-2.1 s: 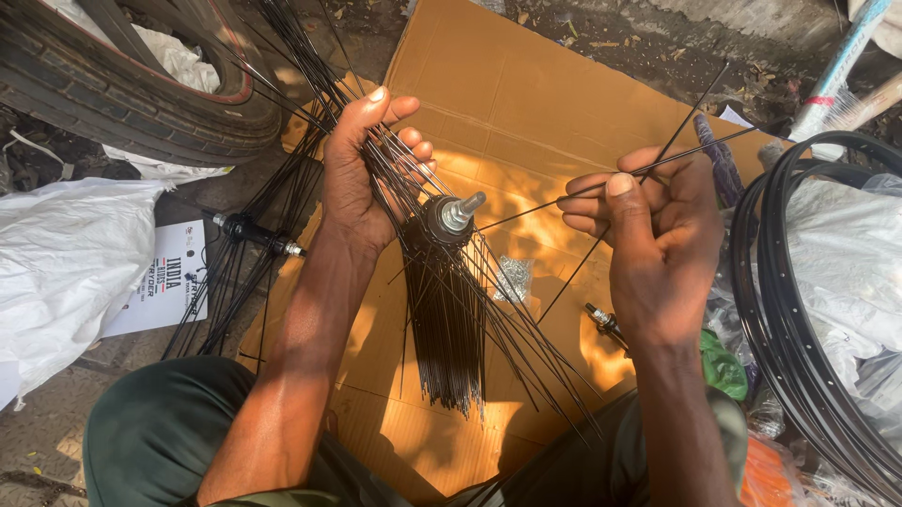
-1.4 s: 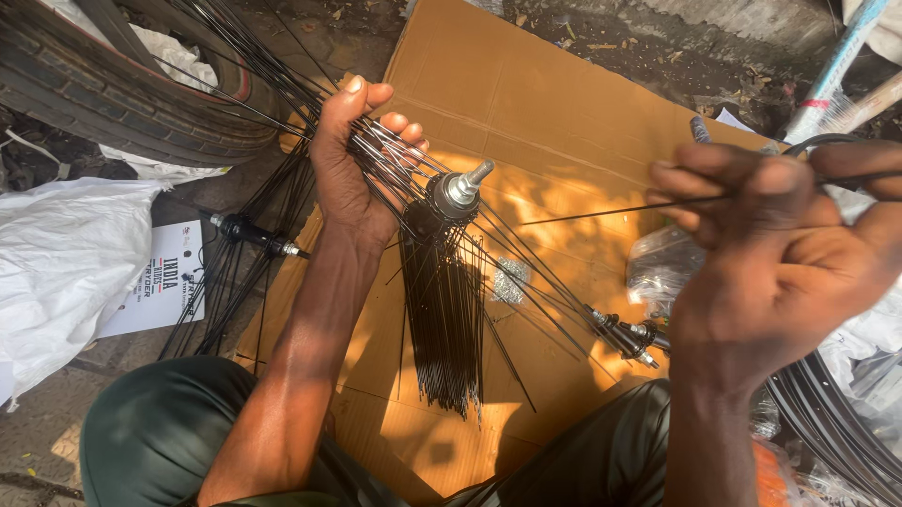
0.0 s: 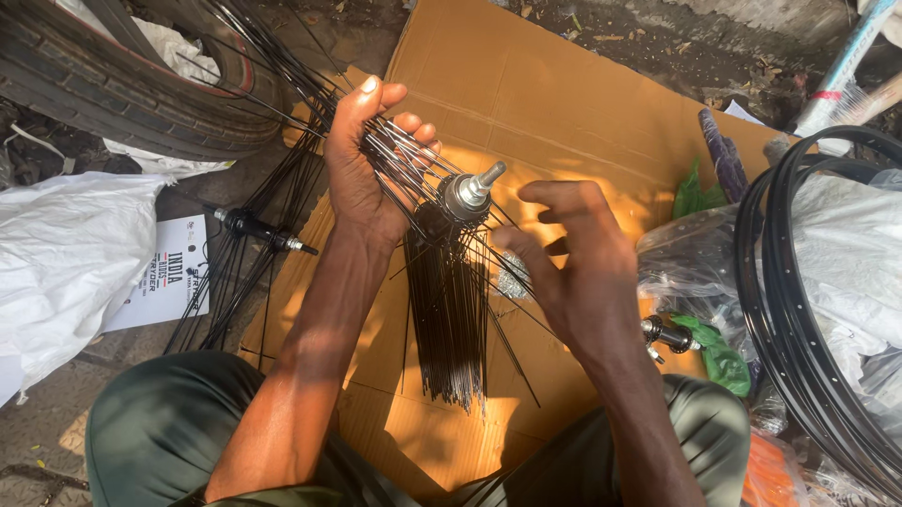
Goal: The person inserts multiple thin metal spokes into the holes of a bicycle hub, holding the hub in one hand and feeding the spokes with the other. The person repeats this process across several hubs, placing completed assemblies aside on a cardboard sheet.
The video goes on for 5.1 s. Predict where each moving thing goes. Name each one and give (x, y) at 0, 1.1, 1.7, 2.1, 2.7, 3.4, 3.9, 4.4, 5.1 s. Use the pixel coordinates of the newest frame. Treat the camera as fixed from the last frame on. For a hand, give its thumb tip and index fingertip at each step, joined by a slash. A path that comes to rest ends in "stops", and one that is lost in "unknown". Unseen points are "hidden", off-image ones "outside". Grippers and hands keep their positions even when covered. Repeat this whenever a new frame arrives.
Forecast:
bicycle hub threaded with spokes: (457, 203) (556, 152) (536, 114) (356, 224) (276, 239) (264, 254) stops
black hub with silver axle: (625, 330) (625, 330) (625, 330) (625, 330) (625, 330) (622, 310) (422, 270) (429, 284) (436, 160)
left hand: (362, 87)/(393, 94) outside outside (408, 167)/(397, 169) (330, 177)/(277, 108) (453, 222)/(445, 238) (438, 222)/(429, 251) (443, 251)/(441, 265) (442, 169)/(431, 150)
right hand: (509, 233)/(541, 199) (494, 217)/(476, 170) (395, 244)/(391, 244) (365, 297)/(360, 293) (364, 325)/(353, 319) (605, 303)/(604, 294) (498, 284)/(510, 288) (454, 280)/(470, 274) (553, 258)/(558, 240)

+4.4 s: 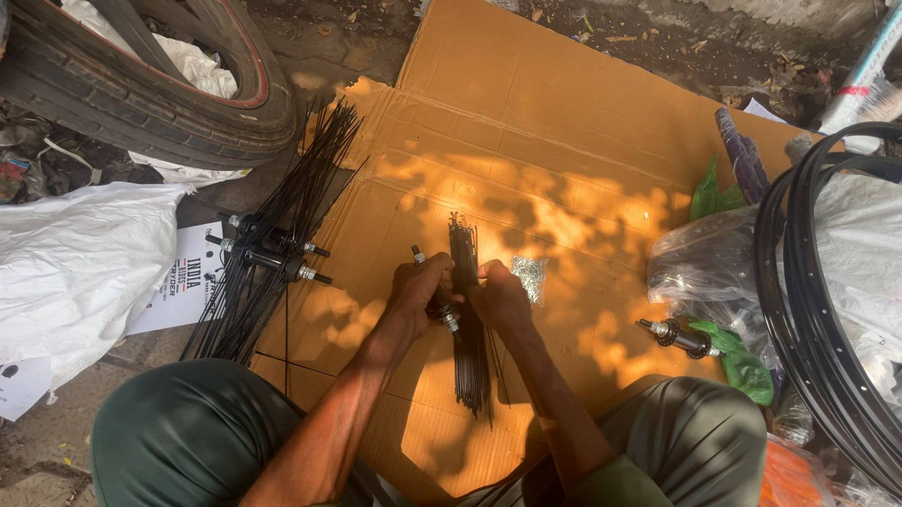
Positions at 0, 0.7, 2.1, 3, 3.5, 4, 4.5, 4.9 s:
black hub with silver axle: (437, 292) (439, 169) (498, 210) (506, 220) (502, 218) (503, 219) (499, 206) (502, 206)
small bunch of black spokes: hidden (570, 278) (759, 151) (622, 158) (745, 136) (598, 163) (756, 123) (755, 134)
left hand: (453, 257)/(452, 271) (449, 176)/(437, 157) (494, 218)/(507, 196) (497, 227)/(514, 209) (497, 220)/(516, 206) (499, 229)/(513, 214) (496, 225)/(497, 197) (497, 226)/(499, 201)
right hand: (465, 285)/(481, 278) (563, 266)/(568, 248) (678, 168)/(712, 132) (604, 208)/(608, 186) (669, 138)/(695, 122) (611, 195)/(611, 169) (696, 130)/(742, 86) (699, 137)/(738, 99)

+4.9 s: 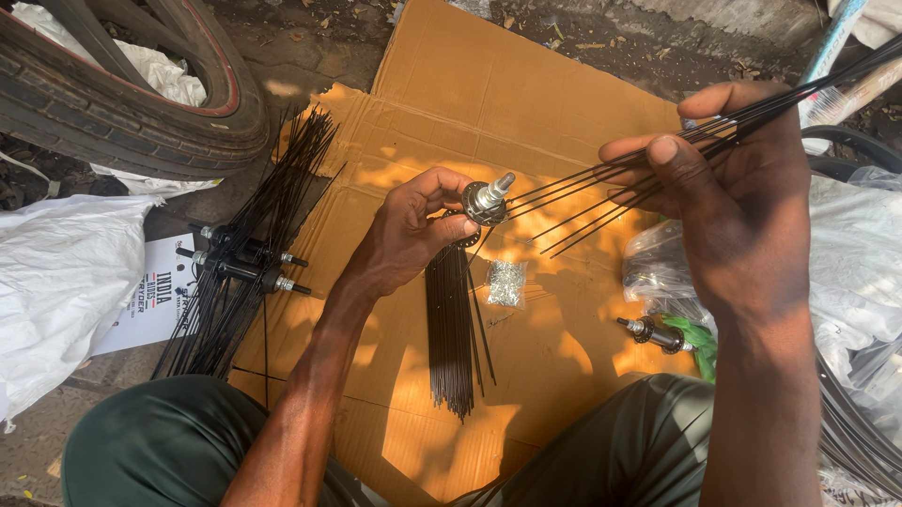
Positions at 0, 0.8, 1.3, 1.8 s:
black hub with silver axle: (481, 207) (480, 202) (472, 182) (475, 181)
small bunch of black spokes: (713, 137) (655, 126) (683, 148) (651, 157)
left hand: (474, 227)/(475, 203) (470, 224)/(476, 194) (467, 202)/(469, 175) (471, 204)/(469, 172)
right hand: (663, 140)/(697, 105) (599, 164)/(609, 141) (616, 153)/(644, 144) (582, 156)/(606, 148)

